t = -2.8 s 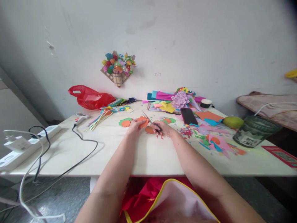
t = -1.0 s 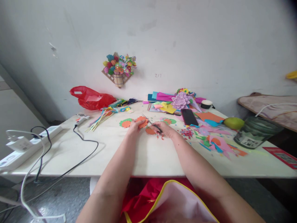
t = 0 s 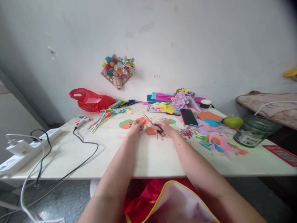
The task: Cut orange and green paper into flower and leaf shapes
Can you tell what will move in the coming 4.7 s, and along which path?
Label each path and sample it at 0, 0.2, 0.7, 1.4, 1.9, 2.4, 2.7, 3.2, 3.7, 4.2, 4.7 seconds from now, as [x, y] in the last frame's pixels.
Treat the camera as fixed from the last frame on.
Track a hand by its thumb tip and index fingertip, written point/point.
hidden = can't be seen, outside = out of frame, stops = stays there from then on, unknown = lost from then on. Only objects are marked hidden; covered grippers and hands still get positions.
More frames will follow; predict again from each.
orange scalloped paper flower: [144, 121] [146, 124] [149, 128] [144, 120] stops
left hand: [148, 120]/[142, 122] [150, 123]/[145, 123] [153, 129]/[149, 127] [146, 121]/[143, 121] stops
right hand: [149, 127]/[154, 129] [150, 126]/[153, 126] [154, 126]/[154, 121] [150, 124]/[153, 125] [148, 126]/[153, 129] stops

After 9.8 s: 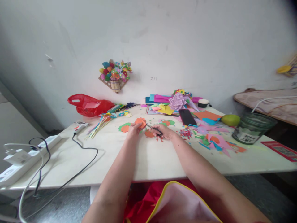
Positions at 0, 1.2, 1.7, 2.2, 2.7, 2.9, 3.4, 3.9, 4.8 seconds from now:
orange scalloped paper flower: [141, 123] [145, 126] [145, 126] [147, 127] [149, 130] [148, 128] [146, 125] [142, 123] [142, 123]
black-handled scissors: [152, 128] [151, 126] [152, 126] [155, 123] [156, 122] [156, 122] [154, 122] [152, 125] [151, 126]
left hand: [142, 123]/[142, 121] [147, 125]/[144, 125] [146, 125]/[144, 125] [148, 126]/[146, 126] [151, 131]/[149, 130] [151, 129]/[149, 128] [148, 126]/[146, 125] [144, 124]/[141, 123] [144, 123]/[141, 123]
right hand: [148, 131]/[151, 133] [148, 130]/[152, 131] [148, 130]/[151, 131] [149, 127]/[152, 124] [153, 127]/[153, 121] [153, 127]/[153, 122] [151, 129]/[151, 124] [148, 127]/[152, 130] [147, 130]/[151, 132]

